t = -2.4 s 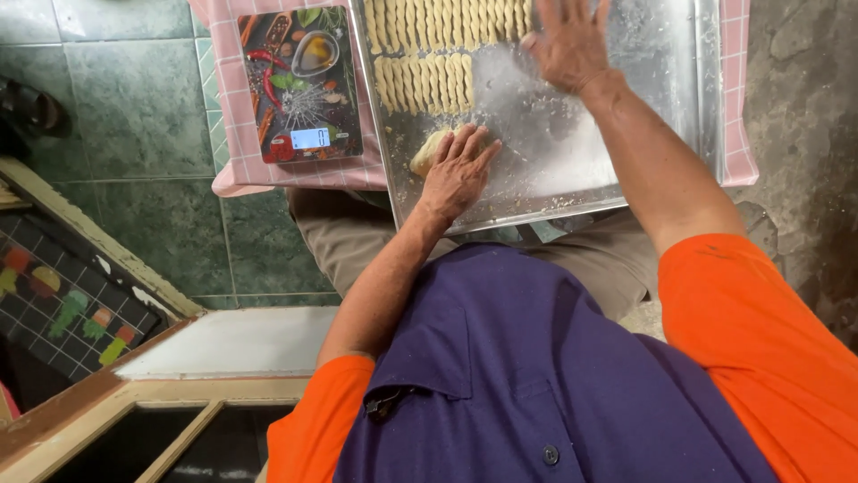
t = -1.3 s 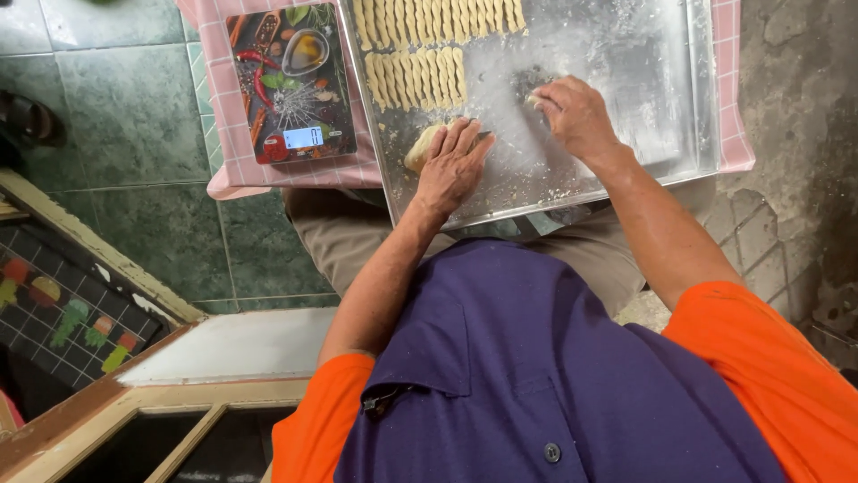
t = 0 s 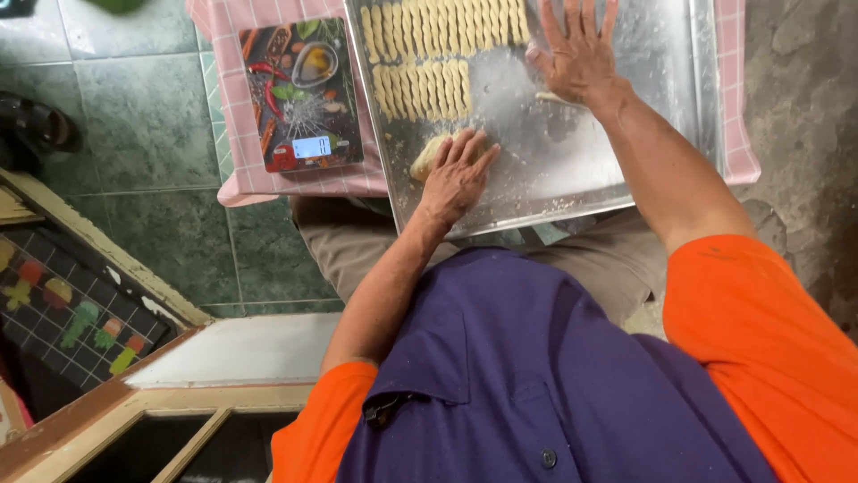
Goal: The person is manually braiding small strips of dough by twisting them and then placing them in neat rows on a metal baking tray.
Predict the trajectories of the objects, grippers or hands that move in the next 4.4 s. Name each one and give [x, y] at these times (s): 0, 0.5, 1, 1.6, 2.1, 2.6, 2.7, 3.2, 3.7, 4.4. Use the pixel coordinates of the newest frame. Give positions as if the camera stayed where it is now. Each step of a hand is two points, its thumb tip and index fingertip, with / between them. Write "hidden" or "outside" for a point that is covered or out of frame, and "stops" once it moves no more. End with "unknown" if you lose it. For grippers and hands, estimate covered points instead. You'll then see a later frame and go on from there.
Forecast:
small dough strip: [552, 98] [555, 107] [559, 117] [564, 104] hidden hidden hidden hidden hidden [559, 101]
right hand: [528, 45]/outside [489, 140]/[497, 85] [503, 75]/[518, 9] [518, 51]/outside [506, 80]/[520, 16] [485, 133]/[482, 78] [490, 115]/[495, 54] [492, 126]/[494, 69] [523, 56]/[540, 2] [534, 45]/outside

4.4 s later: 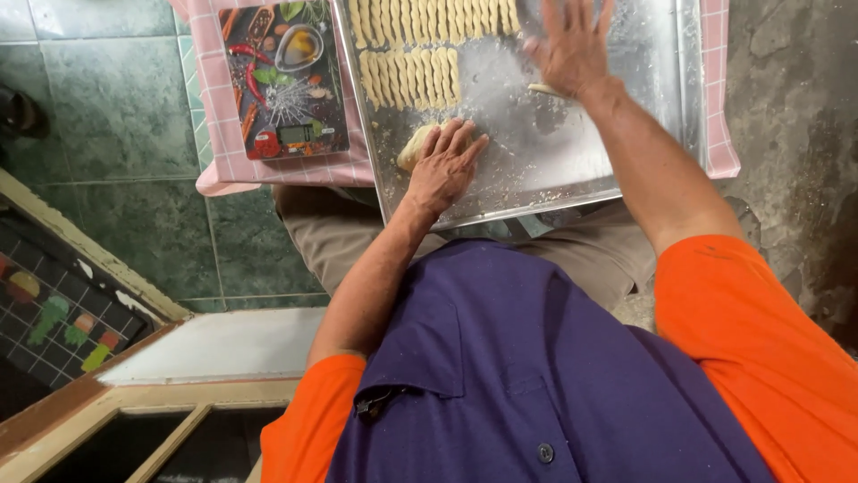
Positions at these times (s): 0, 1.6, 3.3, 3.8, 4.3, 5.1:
small dough strip: [548, 90] hidden hidden [552, 89] [556, 99] [567, 98]

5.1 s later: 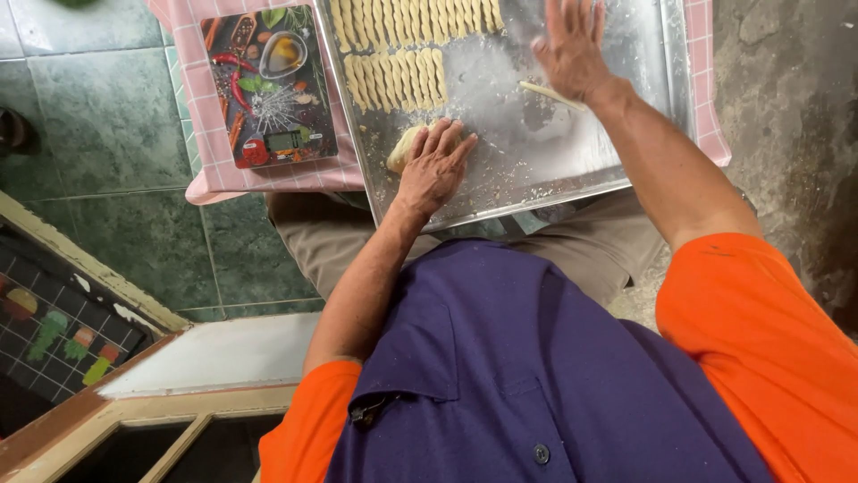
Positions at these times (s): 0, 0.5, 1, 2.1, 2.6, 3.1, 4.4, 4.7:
small dough strip: [552, 95] hidden hidden [534, 83] hidden hidden [553, 78] hidden
right hand: [528, 30]/outside [477, 132]/[461, 74] [480, 57]/outside [496, 60]/outside [496, 120]/[507, 59] unknown

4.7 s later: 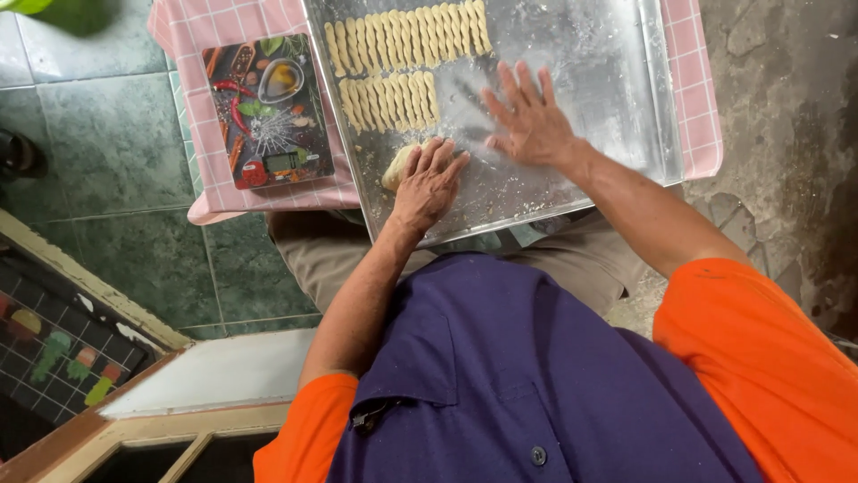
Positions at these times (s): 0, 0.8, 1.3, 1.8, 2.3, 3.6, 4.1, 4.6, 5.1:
small dough strip: hidden hidden hidden hidden hidden [538, 104] [524, 96] [523, 122] [521, 148]
right hand: [482, 136]/[486, 81] [457, 135]/[451, 77] [459, 86]/[469, 20] [473, 62]/outside [492, 95]/[504, 41] [568, 76]/[572, 52] [513, 43]/[535, 5] [485, 107]/[513, 59] [524, 116]/[519, 108]

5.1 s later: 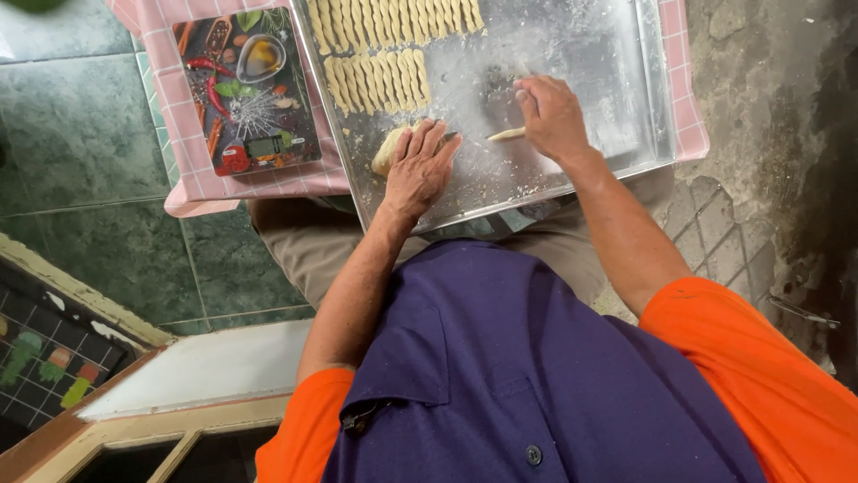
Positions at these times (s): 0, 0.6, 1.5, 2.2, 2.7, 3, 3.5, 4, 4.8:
small dough strip: [513, 133] hidden hidden hidden [557, 64] [541, 64] [484, 124] [476, 119] [461, 136]
left hand: [447, 164]/[458, 141] [445, 165]/[457, 141] [445, 165]/[457, 141] [445, 165]/[457, 142] [446, 164]/[458, 141] [447, 162]/[459, 142] [458, 135]/[462, 106] [459, 134]/[469, 120] [446, 143]/[451, 134]
right hand: [517, 100]/[510, 92] [499, 80]/[513, 43] [463, 109]/[468, 56] [464, 121]/[473, 66] [573, 12]/outside [542, 76]/[547, 75] [490, 115]/[486, 116] [484, 97]/[483, 101] [476, 133]/[475, 122]

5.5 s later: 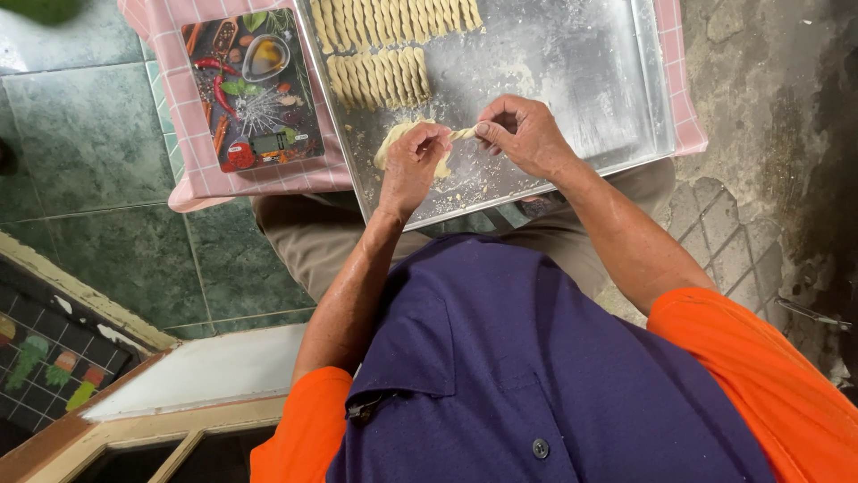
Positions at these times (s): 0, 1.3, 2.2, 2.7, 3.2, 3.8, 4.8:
small dough strip: [463, 133] [467, 100] [429, 69] stops
left hand: [445, 138]/[449, 130] [450, 122]/[454, 118] [426, 103]/[432, 104] [424, 110]/[431, 106] [443, 125]/[431, 105] [447, 130]/[429, 107] [429, 162]/[416, 151]
right hand: [476, 126]/[477, 119] [479, 80]/[478, 82] [422, 45]/[423, 48] [432, 46]/[422, 54] [442, 104]/[434, 94] [445, 123]/[435, 98] [441, 120]/[442, 103]

